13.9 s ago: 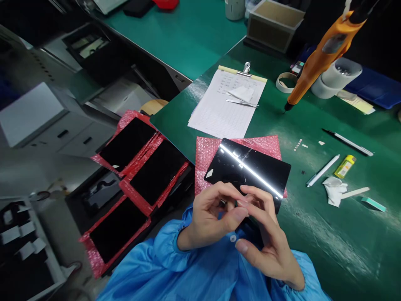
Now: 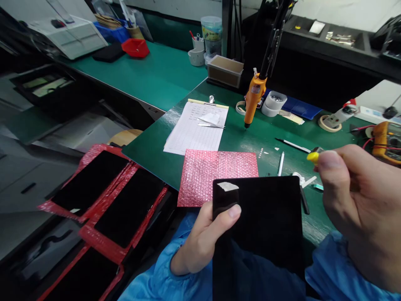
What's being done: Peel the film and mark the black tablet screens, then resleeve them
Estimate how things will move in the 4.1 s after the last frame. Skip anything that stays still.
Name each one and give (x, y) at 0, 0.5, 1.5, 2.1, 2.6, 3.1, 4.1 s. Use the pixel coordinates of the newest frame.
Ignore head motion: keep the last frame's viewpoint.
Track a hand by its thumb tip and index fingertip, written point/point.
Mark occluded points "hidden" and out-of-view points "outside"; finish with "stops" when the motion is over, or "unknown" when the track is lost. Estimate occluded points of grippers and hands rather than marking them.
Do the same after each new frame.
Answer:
black tablet with white sticker: (258, 238) (243, 242) hidden (235, 237) (231, 239) (231, 238) (233, 241)
yellow lighter: (315, 156) (280, 174) (277, 176) (285, 216) (273, 207) (267, 205) (269, 206)
left hand: (236, 203)/(235, 210) (223, 204)/(227, 204) unknown
right hand: (316, 152)/(328, 184) (271, 165)/(275, 178) (267, 169)/(277, 184) (262, 198)/(286, 228) (252, 192)/(274, 218) (247, 190)/(268, 216) (249, 190)/(269, 217)

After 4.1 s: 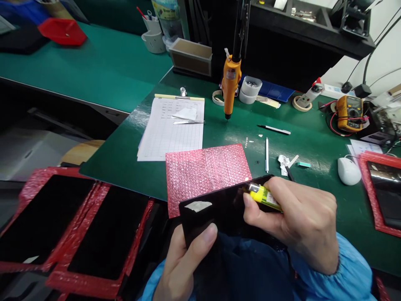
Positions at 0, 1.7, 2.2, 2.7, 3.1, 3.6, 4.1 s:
black tablet with white sticker: (237, 241) hidden (215, 237) (216, 244) (223, 255) (223, 259) (227, 259)
yellow lighter: (264, 196) (262, 178) stops
small teal blade scraper: (305, 165) (305, 165) (310, 165) (299, 170) (262, 191) (242, 195) (224, 201)
right hand: (244, 188)/(268, 208) (272, 164)/(276, 174) (302, 166)/(299, 163) (287, 171)/(290, 168) (270, 188)/(269, 182) (253, 188)/(250, 184) (237, 194)/(233, 191)

